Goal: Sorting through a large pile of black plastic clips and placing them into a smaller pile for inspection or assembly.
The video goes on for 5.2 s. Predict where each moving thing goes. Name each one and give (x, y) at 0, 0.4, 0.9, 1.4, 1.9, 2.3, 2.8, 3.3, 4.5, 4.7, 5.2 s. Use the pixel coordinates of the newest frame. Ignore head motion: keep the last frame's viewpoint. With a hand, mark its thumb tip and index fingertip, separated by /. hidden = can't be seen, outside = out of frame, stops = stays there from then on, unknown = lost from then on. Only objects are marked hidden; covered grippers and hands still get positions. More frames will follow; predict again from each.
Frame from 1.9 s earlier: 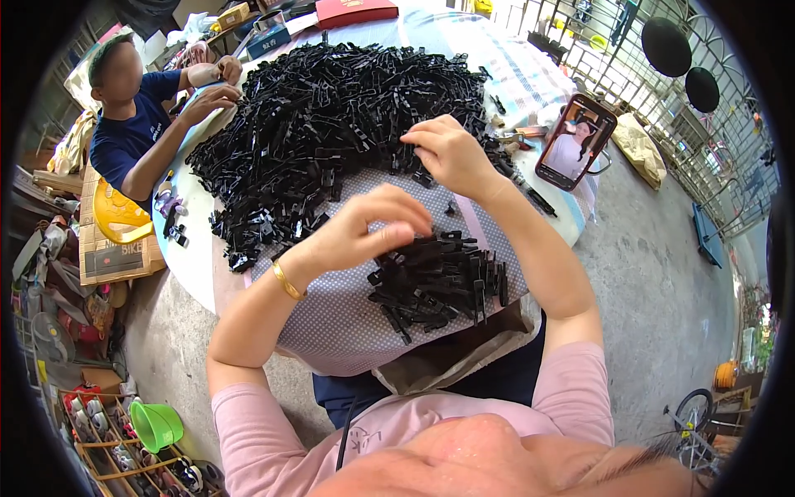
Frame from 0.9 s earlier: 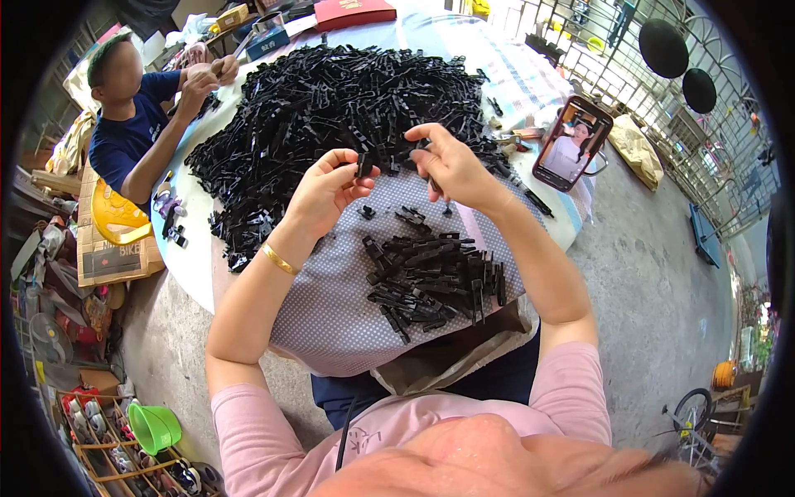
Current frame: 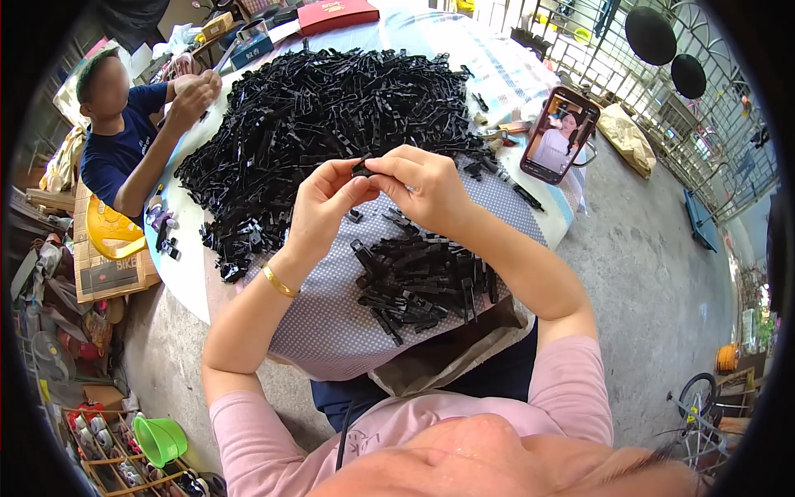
black plastic clip: (368, 169) (379, 179) (388, 190) hidden hidden hidden hidden hidden hidden hidden hidden
small black clip piece: (359, 166) (370, 174) (379, 188) hidden hidden hidden hidden hidden hidden hidden hidden
black plastic clip: hidden hidden hidden hidden (399, 166) (364, 168) (361, 177) (365, 168) hidden hidden hidden
black plastic clip: hidden hidden hidden hidden hidden hidden hidden hidden (420, 154) (393, 168) (371, 170)
left hand: (356, 177)/(363, 166) (359, 180)/(366, 171) (377, 200)/(379, 180) (390, 197)/(399, 186) (400, 180)/(389, 172) (374, 181)/(366, 153) (376, 190)/(356, 158) (361, 181)/(357, 147) (394, 212)/(401, 196) (380, 195)/(388, 180) (346, 161)/(356, 159)
right hand: (375, 181)/(371, 165) (373, 200)/(368, 166) (407, 166)/(390, 158) (450, 130)/(438, 122) (443, 135)/(443, 130) (413, 131)/(405, 127) (375, 180)/(371, 175) (377, 185)/(374, 164) (421, 164)/(420, 152) (396, 174)/(395, 164) (387, 174)/(377, 169)

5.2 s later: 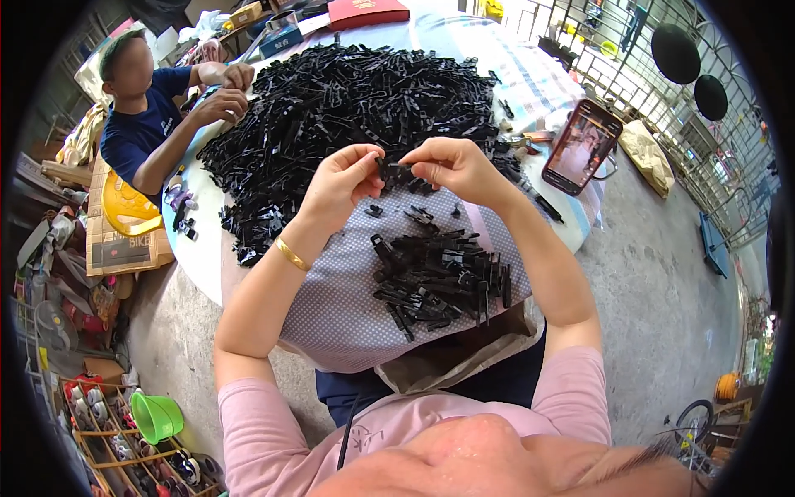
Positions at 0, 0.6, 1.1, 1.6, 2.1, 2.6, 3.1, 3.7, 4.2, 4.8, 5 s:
black plastic clip: (397, 166) (389, 160) (392, 174) (387, 167) (394, 170) (419, 202) hidden hidden hidden hidden hidden
black plastic clip: hidden hidden hidden hidden hidden hidden (384, 183) (384, 162) (394, 171) (394, 165) (390, 163)
left hand: (373, 155)/(383, 154) (374, 159)/(383, 142) (389, 184)/(392, 159) (381, 179)/(384, 154) (387, 177)/(389, 151) (409, 211)/(414, 195) (386, 192)/(380, 176) (380, 164)/(379, 166) (378, 161)/(386, 165) (379, 159)/(384, 165) (393, 179)/(383, 168)
right hand: (413, 172)/(403, 166) (405, 164)/(396, 162) (404, 171)/(399, 162) (404, 174)/(401, 166) (402, 178)/(400, 153) (467, 108)/(445, 110) (457, 133)/(451, 125) (432, 131)/(437, 123) (405, 162)/(402, 155) (407, 158)/(407, 154) (405, 164)/(401, 154)

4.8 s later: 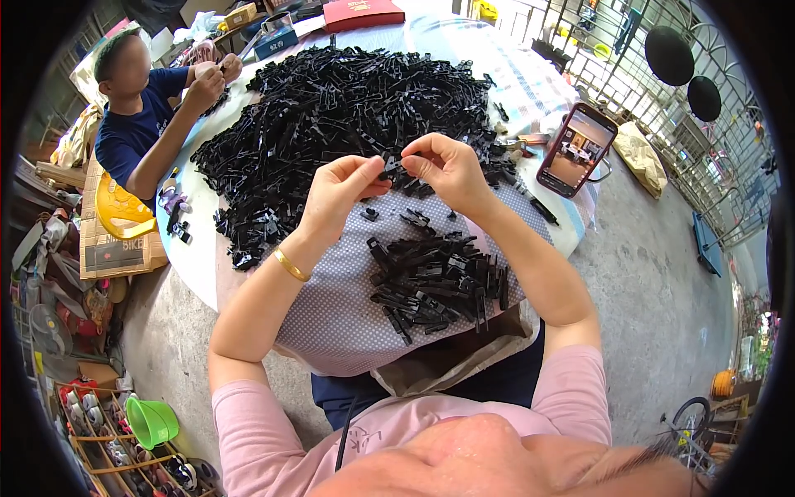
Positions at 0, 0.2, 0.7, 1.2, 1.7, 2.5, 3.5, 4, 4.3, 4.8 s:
black plastic clip: (390, 168) (386, 166) (406, 178) hidden hidden hidden hidden hidden hidden hidden
black plastic clip: hidden hidden hidden hidden (399, 197) (391, 171) (389, 162) (394, 167) (391, 166) (401, 168)
left hand: (375, 162)/(380, 168) (389, 182)/(378, 171) (396, 198)/(394, 182) (410, 204)/(427, 180) (397, 202)/(401, 185) (379, 166)/(385, 165) (376, 174)/(379, 153) (384, 178)/(382, 153) (383, 177)/(384, 153) (391, 187)/(392, 150)
right hand: (403, 161)/(403, 157) (401, 167)/(397, 157) (432, 143)/(413, 131) (460, 135)/(451, 121) (460, 140)/(452, 138) (445, 136)/(449, 130) (402, 166)/(400, 152) (398, 160)/(401, 162) (393, 180)/(393, 152) (409, 177)/(406, 159)

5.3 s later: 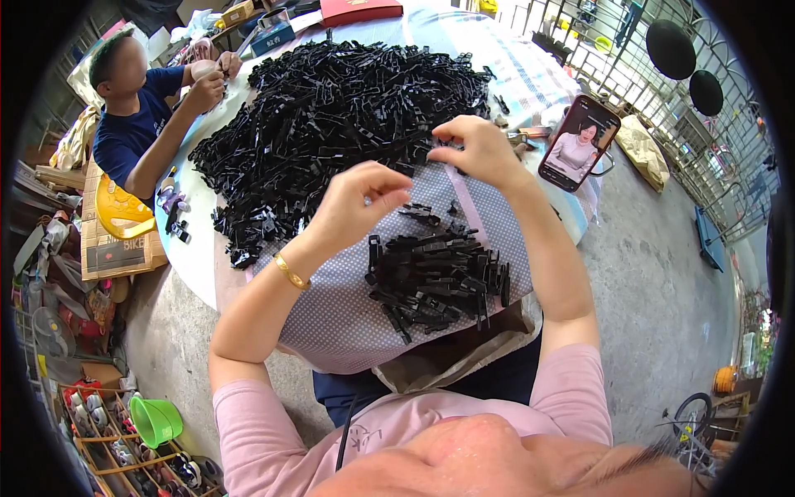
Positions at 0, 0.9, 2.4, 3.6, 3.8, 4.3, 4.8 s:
black plastic clip: hidden hidden (438, 152) (388, 173) (389, 171) (385, 160) (391, 167)
left hand: (403, 204)/(404, 192) (375, 169)/(382, 167) (393, 178)/(397, 158) (376, 176)/(388, 157) (382, 179)/(386, 155) (383, 172)/(380, 146) (382, 177)/(378, 139)
right hand: (435, 152)/(437, 136) (403, 185)/(391, 165) (444, 149)/(432, 142) (403, 174)/(387, 163) (404, 176)/(392, 164) (402, 171)/(391, 155) (401, 176)/(392, 153)

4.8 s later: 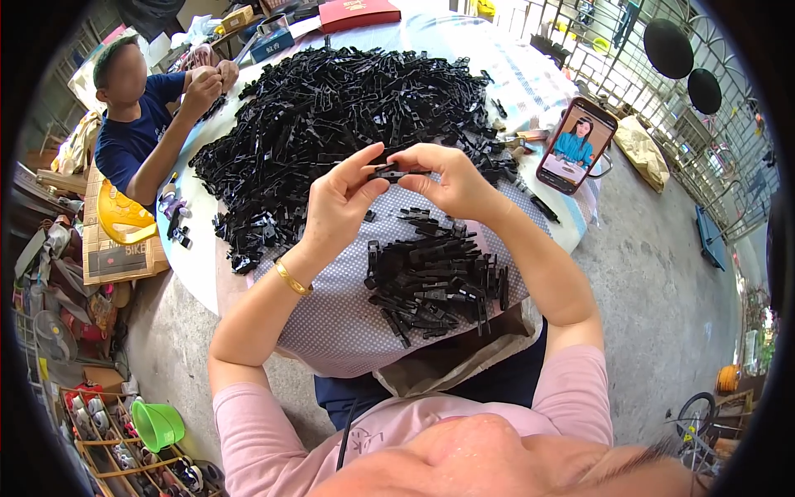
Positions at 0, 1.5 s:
left hand: (381, 182)/(377, 146) (383, 185)/(377, 169)
right hand: (400, 182)/(390, 159) (416, 158)/(413, 144)

